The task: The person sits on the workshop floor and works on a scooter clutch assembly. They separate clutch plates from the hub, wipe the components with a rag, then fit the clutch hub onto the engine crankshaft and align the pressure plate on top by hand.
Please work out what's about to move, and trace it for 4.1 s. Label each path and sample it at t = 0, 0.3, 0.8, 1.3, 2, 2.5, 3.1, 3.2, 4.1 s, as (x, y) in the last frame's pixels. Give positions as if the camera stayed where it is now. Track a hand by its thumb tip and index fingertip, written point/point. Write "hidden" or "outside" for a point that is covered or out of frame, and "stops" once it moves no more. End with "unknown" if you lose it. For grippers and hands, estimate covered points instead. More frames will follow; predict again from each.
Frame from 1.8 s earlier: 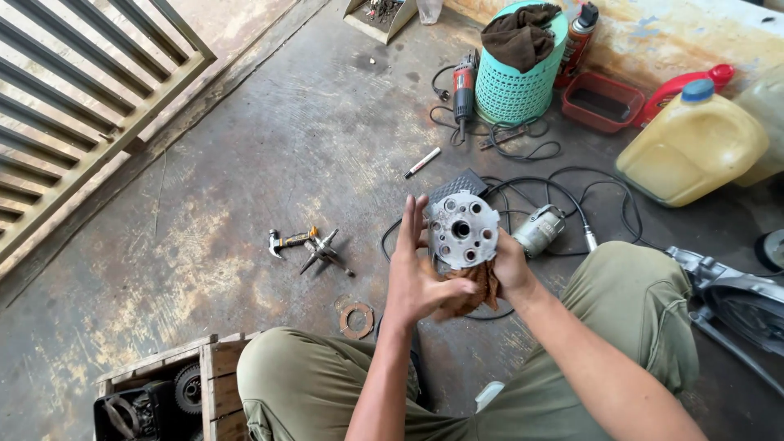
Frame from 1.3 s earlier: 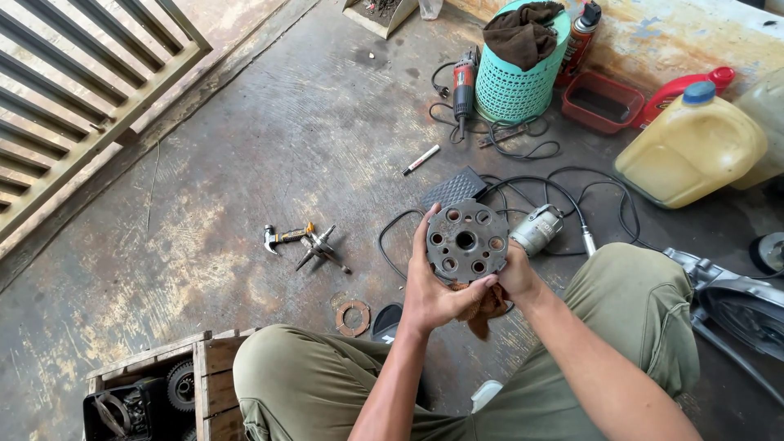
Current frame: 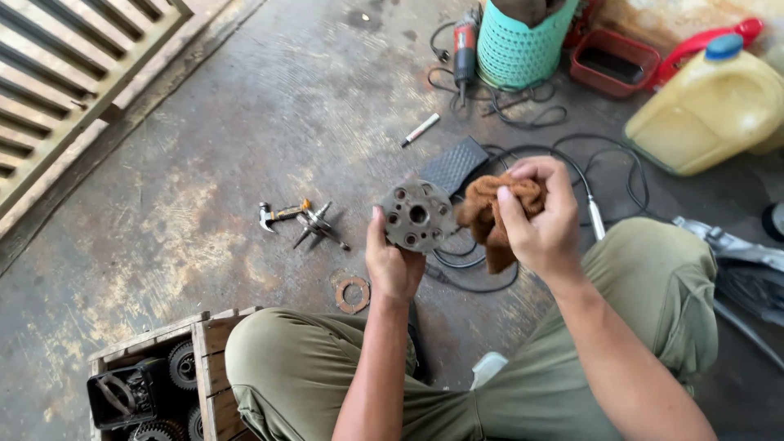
round metal clutch hub with holes: (418, 216) (402, 215) (535, 181) outside outside outside outside outside (480, 97)
orange-brown rag: (495, 214) (530, 186) (603, 202) outside outside outside outside outside (533, 199)
dark sandpaper strip: hidden hidden hidden hidden outside outside outside outside (559, 155)
left hand: (369, 207)/(401, 186) (363, 214)/(385, 198) (528, 181)/(579, 172) outside outside outside outside/(780, 385) outside (445, 89)/(474, 81)
right hand: (497, 189)/(512, 181) (592, 152)/(586, 137) (606, 244)/(649, 217) outside outside outside outside outside (552, 204)/(562, 182)

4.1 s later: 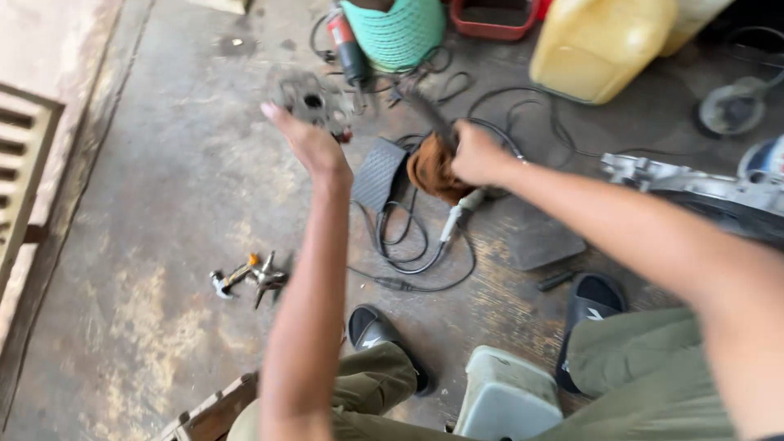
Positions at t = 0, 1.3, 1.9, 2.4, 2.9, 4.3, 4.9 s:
round metal clutch hub with holes: (312, 102) (362, 265) (374, 261) (381, 257) (377, 260) (385, 263) (389, 264)
orange-brown rag: (435, 167) (367, 211) stops
dark sandpaper strip: (435, 120) (376, 243) (398, 218) (402, 206) (400, 215) (392, 228) (388, 224)
left hand: (265, 109)/(306, 85) (319, 286)/(336, 259) (349, 267)/(358, 253) (357, 267)/(364, 254) (357, 264)/(361, 250) (365, 260)/(370, 257) (371, 272)/(390, 267)
right hand: (451, 166)/(453, 143) (413, 236)/(395, 217) (409, 223)/(392, 203) (417, 196)/(397, 186) (411, 209)/(398, 189) (404, 208)/(421, 197) (399, 207)/(412, 186)

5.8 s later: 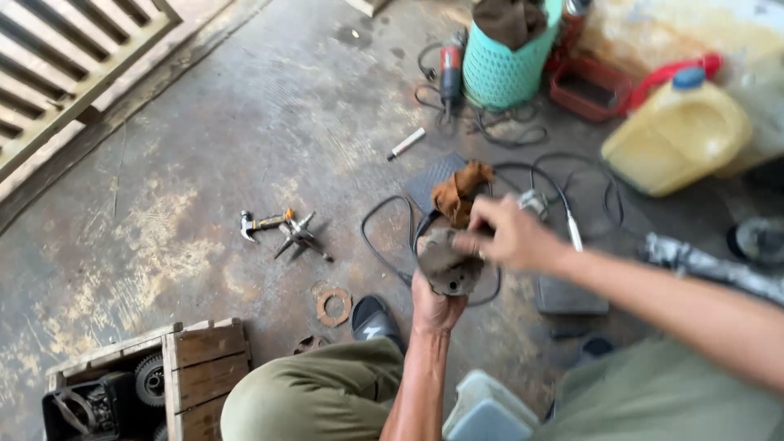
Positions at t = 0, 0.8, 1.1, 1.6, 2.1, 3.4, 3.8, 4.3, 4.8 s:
round metal clutch hub with holes: (450, 262) (450, 267) (450, 268) (448, 253) (451, 242) (451, 244) (446, 243) (445, 247) (452, 248)
dark sandpaper strip: (451, 245) (488, 209) (492, 194) (484, 193) (483, 191) (457, 227) (461, 221) (447, 232) (461, 228)
left hand: (438, 250)/(449, 245) (424, 250)/(436, 240) (427, 253)/(441, 242) (426, 250)/(442, 235) (433, 244)/(435, 227) (401, 247)/(442, 218) (399, 247)/(436, 215) (409, 244)/(430, 212) (407, 248)/(450, 223)
right hand: (455, 246)/(479, 228) (505, 202)/(528, 189) (516, 184)/(528, 186) (501, 208)/(497, 185) (500, 209)/(496, 184) (480, 236)/(472, 227) (487, 220)/(477, 213) (470, 239)/(469, 231) (489, 235)/(481, 237)

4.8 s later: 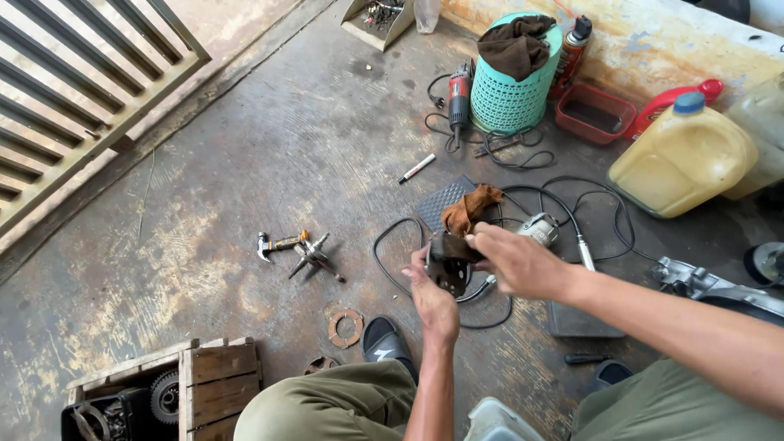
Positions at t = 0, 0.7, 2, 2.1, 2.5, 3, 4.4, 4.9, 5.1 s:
left hand: (404, 267)/(446, 242) (387, 267)/(432, 235) (411, 261)/(447, 245) (396, 266)/(433, 243) (411, 266)/(448, 247) (400, 267)/(434, 247) (402, 265)/(439, 246) (392, 266)/(430, 248) (403, 263)/(436, 248)
right hand: (485, 253)/(477, 254) (472, 263)/(481, 253) (467, 268)/(470, 250) (475, 271)/(478, 252) (467, 269)/(469, 257) (474, 268)/(474, 257) (474, 261)/(476, 252) (471, 264)/(477, 252) (467, 263)/(469, 253)

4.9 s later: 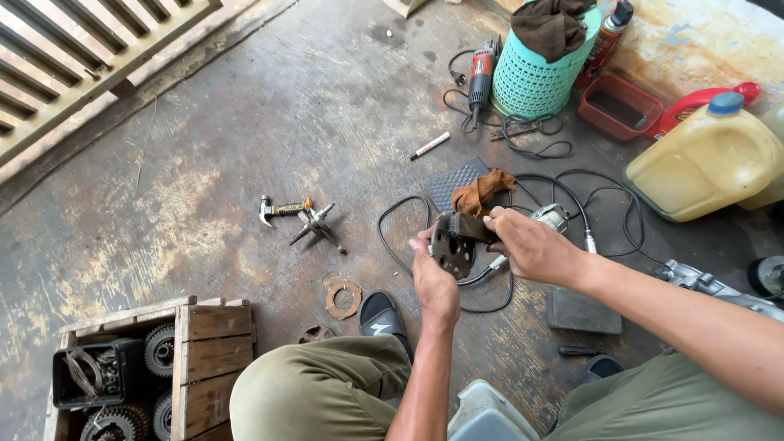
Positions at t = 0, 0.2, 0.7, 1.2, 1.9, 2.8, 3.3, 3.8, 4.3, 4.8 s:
dark sandpaper strip: (470, 227) (466, 226) (465, 228) (466, 226) (469, 228) (471, 225) (465, 230) (488, 201) (493, 203) (479, 215)
left hand: (407, 238)/(448, 224) (420, 236)/(453, 224) (421, 237)/(457, 225) (418, 236)/(455, 222) (421, 235)/(456, 218) (423, 235)/(456, 219) (425, 236)/(456, 223) (395, 234)/(427, 214) (392, 233)/(434, 214) (421, 242)/(453, 221)
right hand: (487, 245)/(495, 233) (482, 243)/(486, 234) (487, 240)/(485, 235) (489, 238)/(487, 233) (487, 243)/(492, 233) (493, 235)/(493, 228) (484, 244)/(487, 238) (508, 226)/(511, 204) (501, 229)/(503, 196) (490, 236)/(485, 208)

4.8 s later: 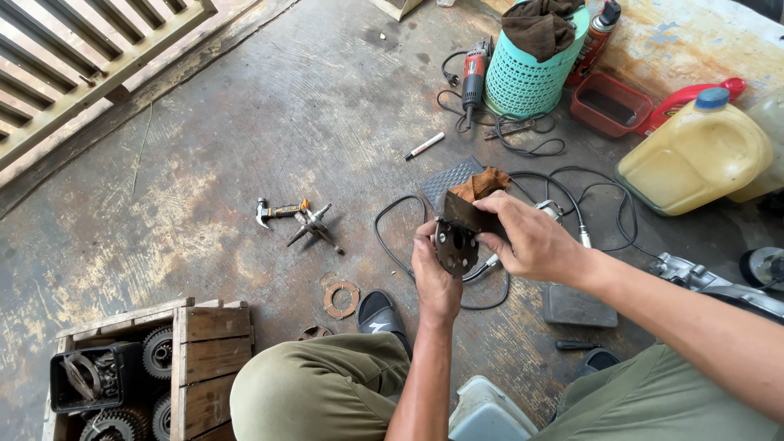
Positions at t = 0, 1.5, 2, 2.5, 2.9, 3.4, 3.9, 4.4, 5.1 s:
round metal clutch hub with holes: (456, 246) (362, 182) (332, 216) (359, 215) (364, 208) (355, 183) (412, 216) (454, 247) (445, 251)
dark sandpaper strip: (472, 214) (402, 235) (396, 289) (414, 307) stops
metal crankshaft: (312, 224) (312, 224) (312, 224) (312, 224) (318, 228) (292, 208) (306, 234) (353, 273) (360, 279)
left hand: (414, 242)/(446, 221) (378, 210)/(344, 147) (349, 235)/(324, 206) (331, 231)/(289, 216) (333, 229)/(297, 218) (318, 214)/(262, 185) (340, 249)/(270, 187) (379, 285)/(322, 238) (376, 284)/(332, 250)
right hand: (482, 234)/(476, 207) (397, 247)/(406, 229) (375, 258)/(374, 251) (353, 209)/(354, 197) (368, 189)/(361, 191) (359, 209)/(345, 162) (417, 277)/(401, 180) (461, 307)/(440, 202) (471, 287)/(424, 206)

